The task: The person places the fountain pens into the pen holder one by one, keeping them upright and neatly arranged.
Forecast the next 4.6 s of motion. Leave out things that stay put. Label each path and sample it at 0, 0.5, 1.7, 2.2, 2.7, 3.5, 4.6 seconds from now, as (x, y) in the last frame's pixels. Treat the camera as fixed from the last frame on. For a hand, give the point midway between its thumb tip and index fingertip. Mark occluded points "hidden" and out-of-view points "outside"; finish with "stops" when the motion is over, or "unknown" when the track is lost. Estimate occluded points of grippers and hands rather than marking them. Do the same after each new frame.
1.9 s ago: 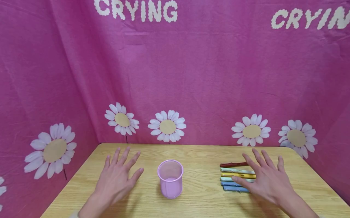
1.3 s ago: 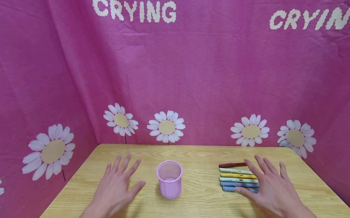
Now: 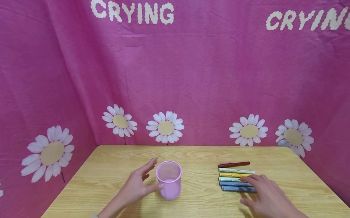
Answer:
gray-blue fountain pen: (240, 189) (240, 189) (238, 191) (237, 193) (235, 193) (234, 191) (216, 170)
right hand: (238, 187) (238, 188) (234, 188) (233, 189) (232, 191) (232, 190) (214, 168)

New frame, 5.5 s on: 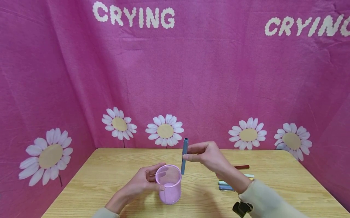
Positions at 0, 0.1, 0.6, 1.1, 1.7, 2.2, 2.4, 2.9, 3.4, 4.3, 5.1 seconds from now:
gray-blue fountain pen: (184, 156) (182, 156) (173, 160) (171, 165) (169, 170) (168, 172) (168, 173) (164, 180) stops
right hand: (185, 151) (183, 151) (175, 155) (172, 159) (169, 163) (169, 167) (169, 168) (168, 170) (184, 170) (225, 183) (235, 185)

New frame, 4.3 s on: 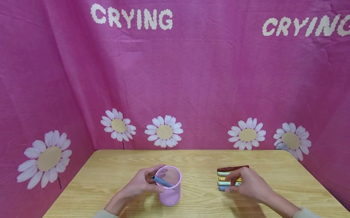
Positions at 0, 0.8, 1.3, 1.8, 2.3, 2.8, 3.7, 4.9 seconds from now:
blue fountain pen: (224, 188) (224, 188) (235, 188) (234, 190) (234, 193) (234, 193) (233, 195) (231, 192)
right hand: (225, 184) (235, 186) (233, 187) (233, 189) (233, 190) (232, 191) (231, 194) (229, 191)

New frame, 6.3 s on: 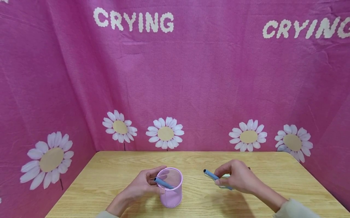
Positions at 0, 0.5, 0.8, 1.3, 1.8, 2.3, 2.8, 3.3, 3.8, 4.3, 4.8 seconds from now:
blue fountain pen: (218, 180) (205, 174) (196, 169) (184, 161) (175, 160) (172, 165) (171, 169) (171, 172) (165, 179) stops
right hand: (214, 178) (202, 171) (195, 166) (184, 157) (176, 156) (173, 161) (171, 164) (171, 168) (173, 169) (194, 171) (216, 179)

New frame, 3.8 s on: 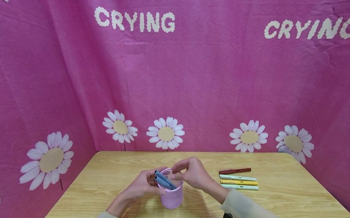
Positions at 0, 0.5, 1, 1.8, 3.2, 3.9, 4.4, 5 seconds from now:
mint green fountain pen: (240, 187) (240, 187) (240, 187) (240, 187) (241, 193) (241, 194) stops
right hand: (174, 170) (195, 172) (217, 180) (236, 186) (234, 190) (234, 193) stops

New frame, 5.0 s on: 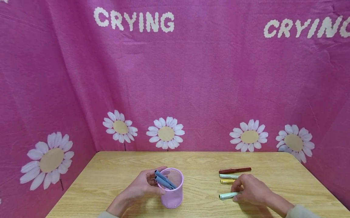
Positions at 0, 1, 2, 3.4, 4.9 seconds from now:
mint green fountain pen: (234, 194) (230, 191) (219, 180) (188, 161) (173, 164)
right hand: (233, 194) (227, 190) (217, 180) (188, 157) (174, 160)

